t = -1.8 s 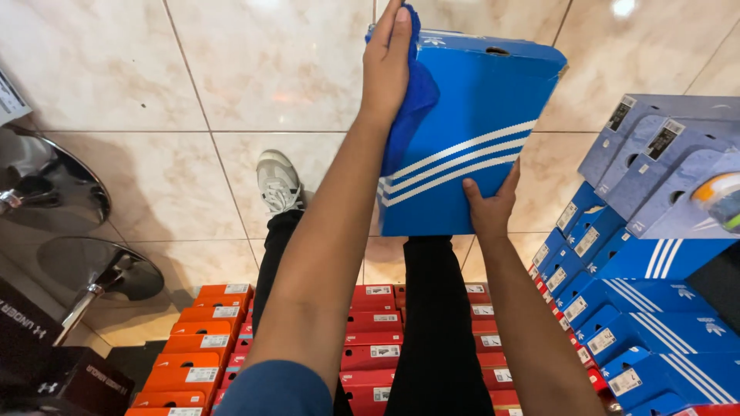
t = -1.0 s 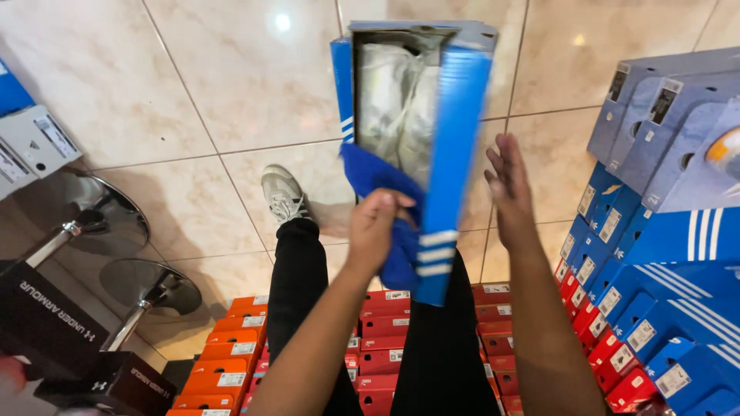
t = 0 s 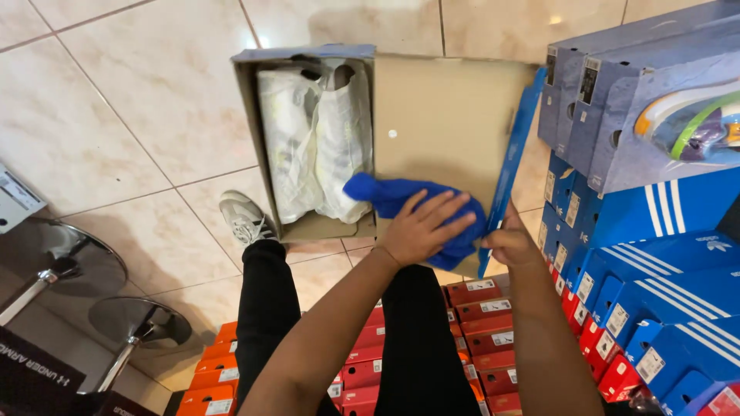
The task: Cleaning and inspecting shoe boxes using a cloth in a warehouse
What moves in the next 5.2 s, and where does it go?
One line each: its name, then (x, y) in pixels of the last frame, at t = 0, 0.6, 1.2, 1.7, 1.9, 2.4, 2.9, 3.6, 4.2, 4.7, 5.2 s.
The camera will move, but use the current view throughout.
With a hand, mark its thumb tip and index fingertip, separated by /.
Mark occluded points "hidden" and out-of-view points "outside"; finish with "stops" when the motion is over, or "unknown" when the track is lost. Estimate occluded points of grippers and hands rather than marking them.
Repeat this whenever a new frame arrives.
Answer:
blue cleaning cloth: (422, 214) (416, 210) (417, 194) (411, 217) (358, 262) (150, 246) (264, 212) (480, 327) (543, 324) (591, 288) (610, 274)
blue Adidas shoe box: (382, 150) (373, 151) (379, 151) (388, 147) (358, 165) (306, 151) (352, 183) (552, 268) (628, 265) (691, 231) (685, 233)
left hand: (456, 234)/(478, 212) (453, 245)/(479, 228) (456, 204)/(477, 183) (432, 224)/(451, 204) (361, 276)/(360, 246) (183, 240)/(177, 222) (274, 182)/(257, 146) (512, 317)/(480, 261) (559, 314)/(527, 269) (623, 275)/(596, 247) (647, 250)/(615, 242)
right hand: (485, 247)/(489, 185) (485, 246)/(486, 186) (488, 245)/(489, 186) (480, 253)/(496, 184) (418, 278)/(452, 210) (274, 204)/(271, 170) (402, 196)/(449, 191) (619, 253)/(618, 258) (713, 247)/(701, 249) (732, 214)/outside (731, 215)/outside

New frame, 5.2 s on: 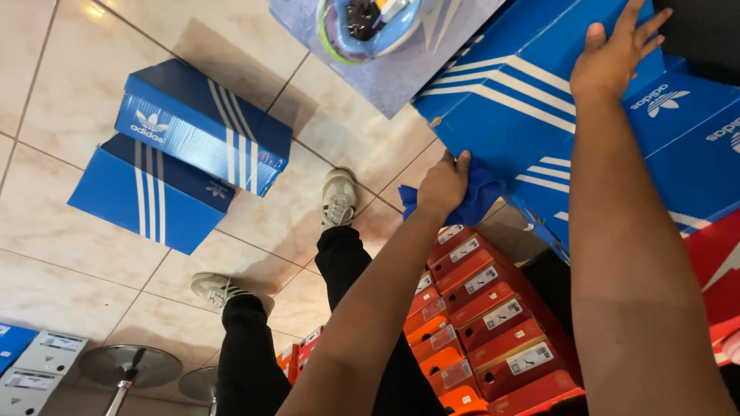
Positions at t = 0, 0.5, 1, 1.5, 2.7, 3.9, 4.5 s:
blue cleaning cloth: (462, 194) (284, 231) (239, 185) (167, 283) (58, 294) (37, 259) (16, 246)
blue Adidas shoe box: (526, 98) (463, 117) stops
blue Adidas shoe box: (205, 127) (205, 127) (239, 117) (183, 200) outside (106, 253) (109, 254)
left hand: (465, 154)/(453, 155) (269, 203)/(280, 213) (184, 158)/(207, 155) (119, 259)/(151, 244) (33, 320)/(27, 306) (143, 289)/(153, 281) (158, 290)/(153, 282)
right hand: (599, 31)/outside (317, 160)/(311, 148) (232, 171)/(219, 131) (190, 283)/(167, 239) (79, 314)/(61, 276) (58, 250)/(30, 252) (45, 236)/(27, 235)

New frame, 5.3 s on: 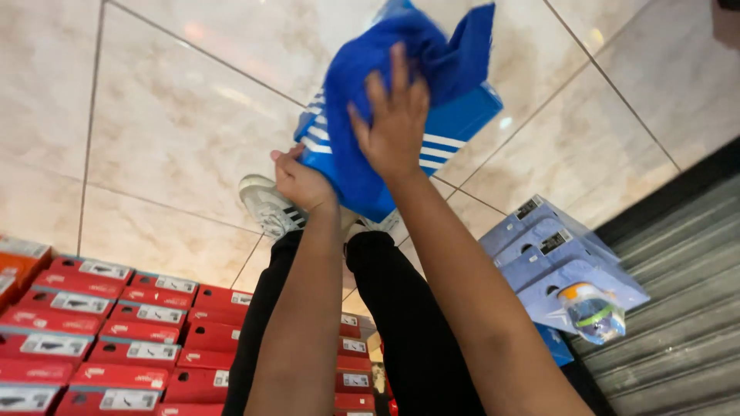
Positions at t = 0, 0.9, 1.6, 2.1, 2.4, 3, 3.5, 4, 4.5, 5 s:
blue cleaning cloth: (387, 92) (434, 158) (431, 176) (462, 156) (419, 231) (250, 215) (303, 79) (424, 159) (468, 243) (432, 230)
blue Adidas shoe box: (405, 127) (442, 113) (418, 132) (435, 120) (434, 137) (426, 145) (417, 137) (430, 136) (449, 165) (444, 153)
left hand: (277, 157)/(307, 154) (427, 93)/(405, 60) (415, 73)/(396, 59) (422, 70)/(391, 53) (432, 71)/(398, 56) (409, 106)/(390, 56) (306, 92)/(296, 65) (419, 180)/(413, 136) (447, 289)/(458, 254) (409, 277)/(420, 255)
right hand: (358, 105)/(374, 79) (399, 193)/(404, 179) (451, 163)/(436, 160) (479, 148)/(464, 142) (441, 226)/(427, 217) (286, 202)/(275, 189) (410, 180)/(453, 196) (470, 258)/(464, 202) (395, 290)/(425, 251) (410, 282)/(436, 240)

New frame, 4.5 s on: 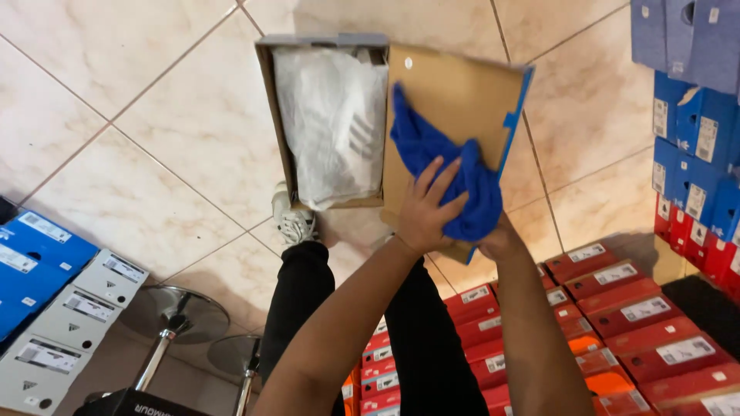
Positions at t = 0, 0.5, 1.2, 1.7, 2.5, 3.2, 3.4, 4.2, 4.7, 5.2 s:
blue cleaning cloth: (451, 179) (430, 190) (410, 192) (228, 180) (295, 216) outside (592, 395) outside outside outside
blue Adidas shoe box: (387, 136) (381, 130) (397, 133) (342, 145) (383, 200) (667, 415) outside outside outside outside
left hand: (480, 227)/(471, 184) (453, 237)/(455, 208) (412, 235)/(417, 209) (242, 174)/(222, 147) (316, 215)/(299, 187) outside/(575, 373) (638, 383)/(598, 332) outside outside outside
right hand: (470, 247)/(464, 195) (474, 232)/(464, 179) (490, 237)/(478, 186) (314, 226)/(324, 179) (429, 220)/(433, 210) outside outside outside outside outside

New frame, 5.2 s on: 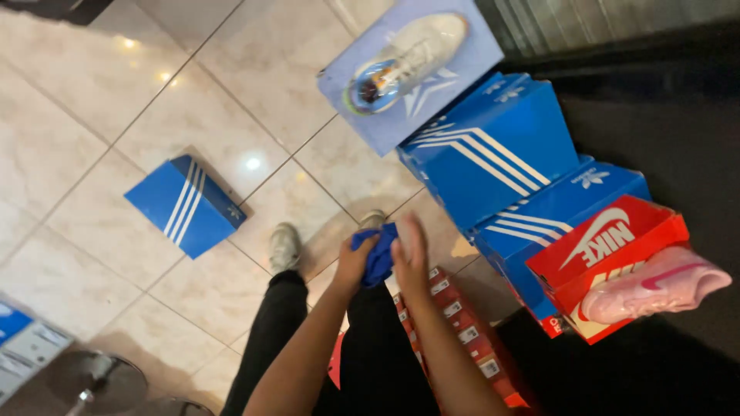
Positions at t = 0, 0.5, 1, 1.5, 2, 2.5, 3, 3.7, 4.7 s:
blue cleaning cloth: (376, 254) (229, 331) (243, 284) (393, 200) (380, 220) (227, 291) (129, 282) (172, 183) (161, 154)
blue Adidas shoe box: (495, 156) (495, 156) (495, 156) (470, 174) (473, 184) (473, 184) hidden hidden hidden
left hand: (384, 233)/(379, 234) (224, 319)/(228, 307) (253, 264)/(255, 254) (417, 184)/(414, 146) (396, 200)/(386, 176) (217, 271)/(224, 260) (94, 296)/(101, 285) (122, 182)/(117, 174) (119, 185)/(126, 182)
right hand: (395, 241)/(408, 218) (221, 336)/(234, 302) (321, 280)/(337, 266) (458, 228)/(449, 215) (469, 223)/(460, 218) (321, 253)/(331, 236) (138, 288)/(137, 266) (163, 201)/(146, 183) (158, 145)/(163, 144)

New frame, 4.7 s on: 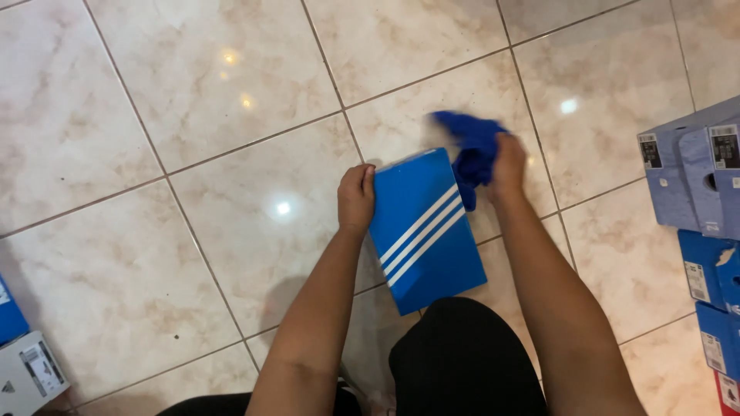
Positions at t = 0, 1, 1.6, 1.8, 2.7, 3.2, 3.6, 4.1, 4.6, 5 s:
blue cleaning cloth: (474, 150) (444, 200) (430, 196) (392, 190) (479, 184) (490, 218) (485, 244) (496, 217) (437, 264) (493, 217)
blue Adidas shoe box: (425, 231) (436, 209) (427, 208) (428, 207) (428, 203) (428, 204) (428, 206) (439, 179) (450, 175) (440, 171)
left hand: (370, 172)/(373, 171) (378, 183)/(364, 166) (368, 178)/(358, 169) (366, 179)/(357, 171) (366, 174)/(362, 167) (375, 173)/(364, 166) (394, 177)/(361, 164) (416, 174)/(411, 145) (422, 168)/(400, 160) (424, 190)/(399, 183)
right hand: (490, 135)/(489, 138) (441, 262)/(434, 218) (435, 156)/(445, 150) (388, 146)/(397, 156) (453, 205)/(457, 174) (462, 216)/(494, 196) (484, 223)/(486, 216) (516, 190)/(513, 190) (457, 231)/(458, 227) (499, 205)/(497, 196)

